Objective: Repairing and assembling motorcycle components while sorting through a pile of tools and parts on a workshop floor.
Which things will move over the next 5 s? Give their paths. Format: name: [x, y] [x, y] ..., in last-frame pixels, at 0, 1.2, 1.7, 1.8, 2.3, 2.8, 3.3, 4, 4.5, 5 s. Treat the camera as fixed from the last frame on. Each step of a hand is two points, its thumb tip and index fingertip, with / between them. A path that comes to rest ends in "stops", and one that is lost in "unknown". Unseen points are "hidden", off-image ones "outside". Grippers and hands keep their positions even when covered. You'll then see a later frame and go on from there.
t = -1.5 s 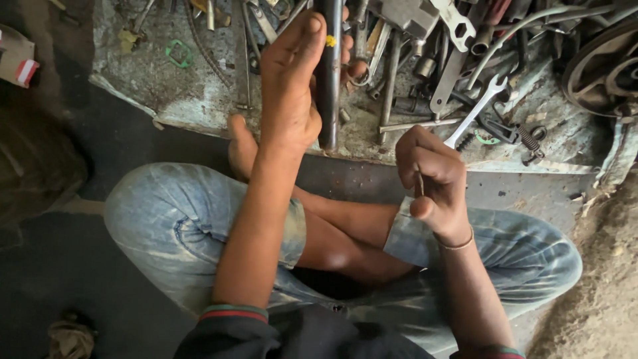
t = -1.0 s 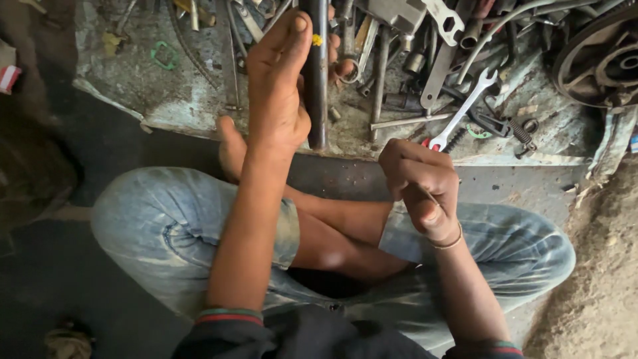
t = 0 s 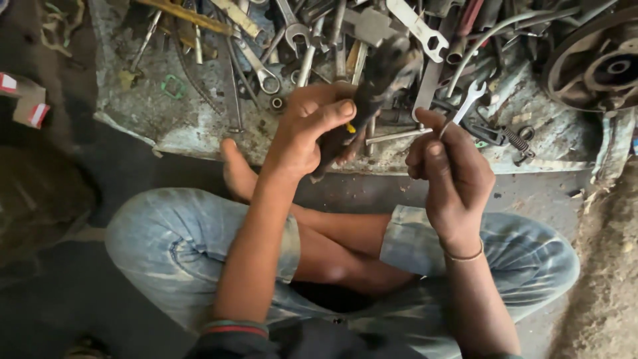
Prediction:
black metal tube with forked end: [361, 108] [382, 122] [396, 132] [393, 129] [493, 106] [578, 41] [485, 76] [494, 49] [480, 116] [409, 85]
small ring spanner: [444, 130] [436, 133] [439, 145] [428, 145] hidden hidden hidden hidden hidden [449, 132]
left hand: [347, 106]/[370, 108] [364, 134]/[367, 115] [373, 143]/[383, 117] [374, 133]/[385, 100] [232, 59]/[242, 60] [226, 66]/[232, 60] [230, 68]/[248, 75] [230, 64]/[234, 66] [233, 68]/[239, 72] [226, 74]/[235, 74]
right hand: [431, 141]/[421, 117] [431, 145]/[434, 129] [428, 149]/[444, 137] [428, 150]/[443, 139] [573, 159]/[584, 159] outside/[614, 101] [578, 125]/[560, 137] [408, 128]/[403, 125] [412, 118]/[403, 119] [462, 135]/[444, 133]

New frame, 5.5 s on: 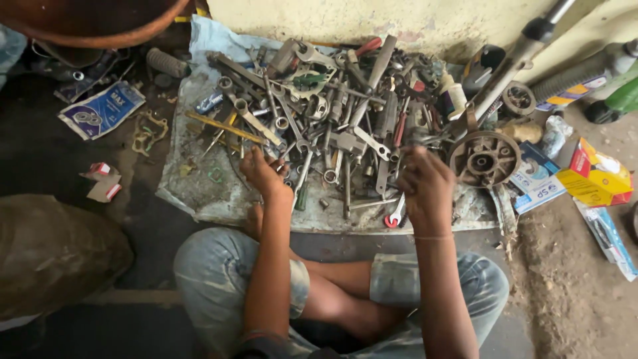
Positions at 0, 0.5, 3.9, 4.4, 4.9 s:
black metal tube with forked end: [421, 138] [439, 130] hidden [320, 208] [326, 206]
small ring spanner: hidden hidden [382, 155] [378, 176] [362, 184]
left hand: [253, 149]/[255, 151] [259, 144]/[261, 149] [333, 140]/[345, 142] [296, 173]/[319, 167] [305, 170]/[325, 176]
right hand: [427, 149]/[414, 148] [446, 141]/[432, 144] [383, 169]/[371, 175] [380, 188]/[369, 195] [366, 195]/[356, 201]

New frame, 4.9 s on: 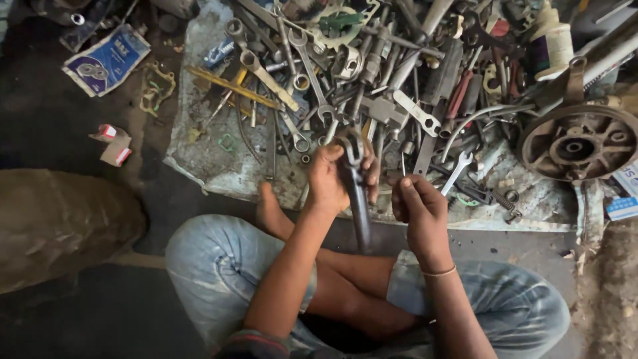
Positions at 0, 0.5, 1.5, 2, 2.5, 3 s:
small ring spanner: [404, 167] [412, 166] [387, 181] [390, 174] stops
left hand: [337, 146]/[360, 154] [311, 139]/[343, 151] [323, 143]/[354, 155] [325, 139]/[350, 159] [324, 135]/[353, 154] [329, 135]/[359, 150]
right hand: [407, 181]/[393, 186] [413, 181]/[399, 184] [369, 204]/[366, 201] [374, 201]/[373, 195] stops

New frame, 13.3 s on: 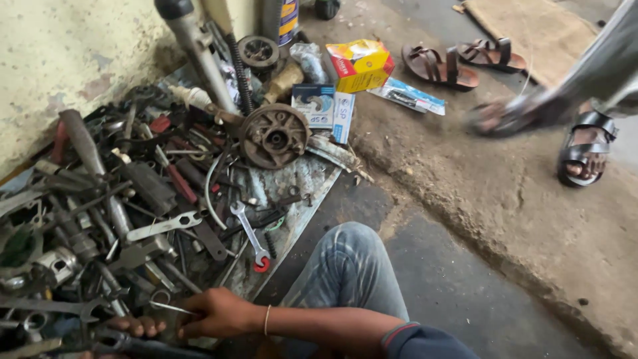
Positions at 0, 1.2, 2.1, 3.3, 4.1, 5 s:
black metal tube with forked end: hidden [176, 344] [176, 339] [190, 335] stops
small ring spanner: [174, 308] [189, 303] [183, 300] [192, 300] [199, 300] [198, 304]
right hand: [184, 338]/[188, 328] [198, 330]/[197, 323] [196, 331]/[194, 325] [202, 325]/[203, 324] stops

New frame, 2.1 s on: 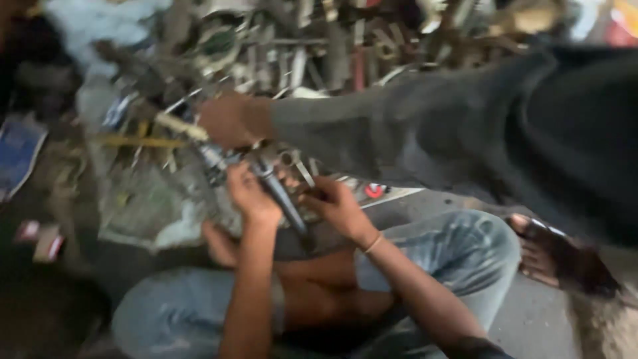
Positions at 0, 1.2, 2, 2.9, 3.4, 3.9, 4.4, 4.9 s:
black metal tube with forked end: [281, 197] [291, 202] [292, 201] [291, 203] [291, 203] [291, 201] [294, 202] [280, 209]
small ring spanner: [303, 172] [308, 177] [312, 180] [310, 183] [309, 182] [312, 182] [317, 177] [318, 172]
left hand: [240, 163]/[264, 159] [258, 161]/[281, 164] [260, 160]/[286, 163] [258, 162]/[282, 163] [257, 162]/[281, 163] [256, 160]/[282, 161] [255, 162]/[283, 166] [224, 173]/[255, 173]
right hand: [300, 203]/[299, 197] [305, 201]/[304, 201] [307, 201]/[306, 201] [305, 203]/[307, 204] [303, 202]/[305, 204] [306, 202]/[307, 203] [312, 202]/[312, 199] [320, 190]/[315, 198]

